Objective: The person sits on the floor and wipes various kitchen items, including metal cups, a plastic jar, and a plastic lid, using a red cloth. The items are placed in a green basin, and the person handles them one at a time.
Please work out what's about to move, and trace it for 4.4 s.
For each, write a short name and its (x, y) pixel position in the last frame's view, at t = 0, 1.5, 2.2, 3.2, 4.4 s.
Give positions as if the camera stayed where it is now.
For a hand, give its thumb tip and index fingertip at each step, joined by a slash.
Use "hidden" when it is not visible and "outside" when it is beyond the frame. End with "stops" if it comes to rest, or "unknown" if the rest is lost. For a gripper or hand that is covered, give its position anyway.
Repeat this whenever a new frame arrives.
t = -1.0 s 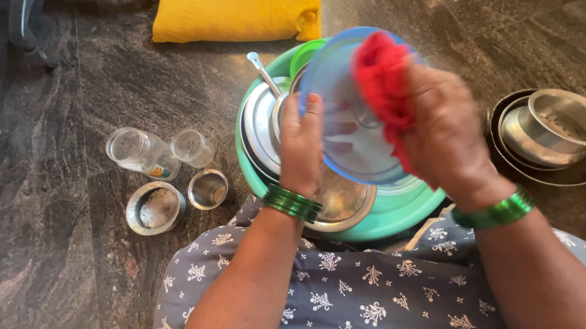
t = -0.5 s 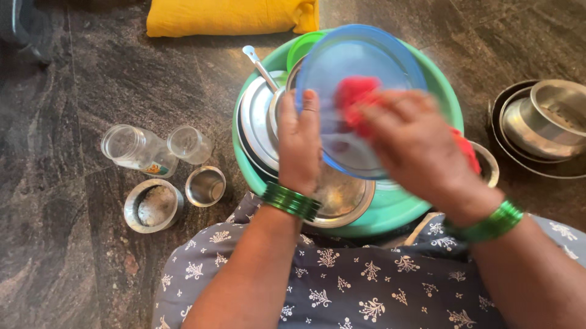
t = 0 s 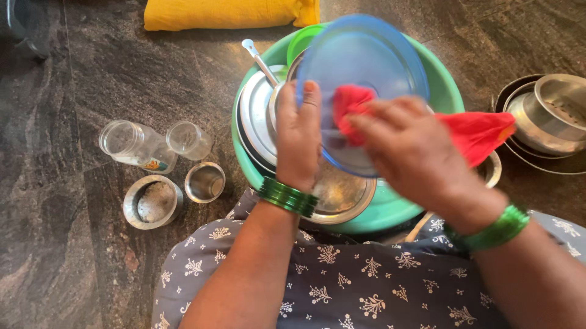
translucent blue plastic lid: (362, 93) (339, 81) (391, 96) (390, 93) (413, 185)
red cloth: (364, 113) (495, 81) (340, 114) (329, 118) (391, 106)
left hand: (315, 84)/(325, 90) (262, 67)/(295, 62) (314, 95)/(344, 92) (312, 104)/(338, 83) (370, 132)/(382, 112)
right hand: (380, 136)/(363, 108) (485, 64)/(512, 35) (359, 137)/(353, 99) (353, 146)/(339, 108) (421, 107)/(416, 69)

